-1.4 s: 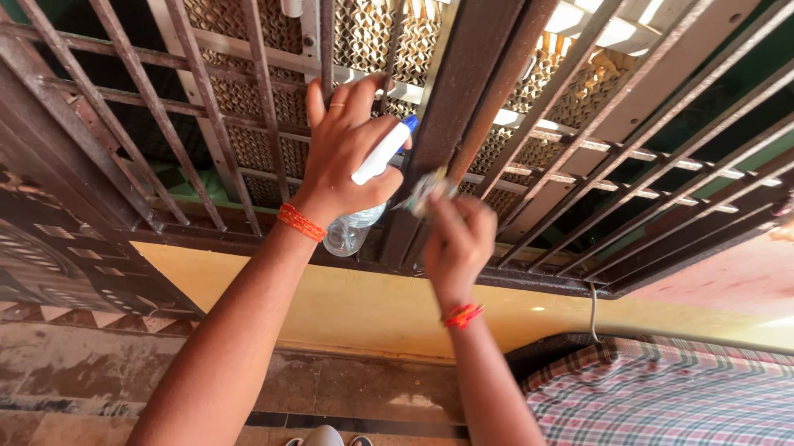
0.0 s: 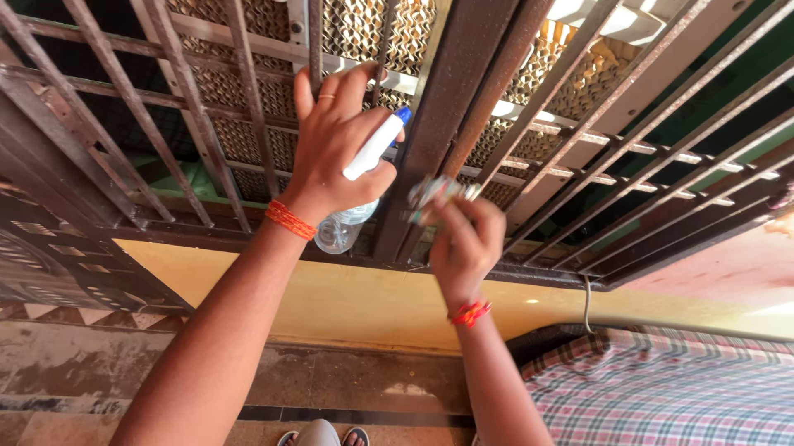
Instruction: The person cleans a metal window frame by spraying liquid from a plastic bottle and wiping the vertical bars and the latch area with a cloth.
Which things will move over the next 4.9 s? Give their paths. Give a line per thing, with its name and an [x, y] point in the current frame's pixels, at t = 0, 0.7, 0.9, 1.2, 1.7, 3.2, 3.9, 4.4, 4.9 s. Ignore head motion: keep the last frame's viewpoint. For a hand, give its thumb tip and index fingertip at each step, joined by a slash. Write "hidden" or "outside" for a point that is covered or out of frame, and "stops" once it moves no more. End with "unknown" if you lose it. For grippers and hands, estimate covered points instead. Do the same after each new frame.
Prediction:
clear spray bottle with white and blue nozzle: [355, 191] [355, 194] [358, 194] [358, 195] [354, 194] [353, 198] [350, 196] [340, 202] [351, 212]
small multicolored cloth: [435, 198] [399, 269] [396, 269] [394, 279] [417, 229] [442, 196] [445, 162] [404, 226] [586, 173]
left hand: [382, 162]/[390, 142] [381, 162]/[387, 142] [385, 165]/[392, 143] [388, 167]/[390, 145] [379, 165]/[387, 143] [380, 168]/[385, 144] [373, 170]/[381, 148] [369, 175]/[375, 152] [380, 171]/[381, 151]
right hand: [451, 221]/[440, 202] [402, 278]/[391, 269] [404, 285]/[394, 274] [395, 284]/[395, 278] [430, 236]/[440, 223] [452, 220]/[457, 203] [447, 184]/[429, 163] [409, 254]/[391, 235] [604, 208]/[610, 205]

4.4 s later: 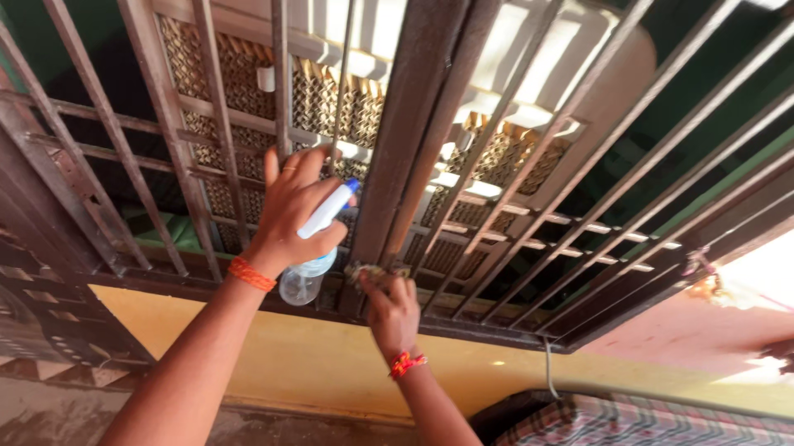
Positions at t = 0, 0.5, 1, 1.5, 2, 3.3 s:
clear spray bottle with white and blue nozzle: [314, 245] [323, 254] [326, 256] [429, 379] [405, 418] [503, 339]
small multicolored cloth: [376, 274] [513, 230] [558, 219] [545, 217] [552, 224] [554, 223]
left hand: [339, 225]/[345, 207] [348, 223]/[350, 206] [348, 221]/[355, 206] [457, 361]/[447, 353] [417, 400]/[412, 396] [533, 327]/[527, 311]
right hand: [380, 299]/[364, 281] [530, 259]/[532, 256] [572, 218]/[565, 198] [560, 219]/[551, 204] [563, 223]/[558, 204] [563, 224]/[563, 201]

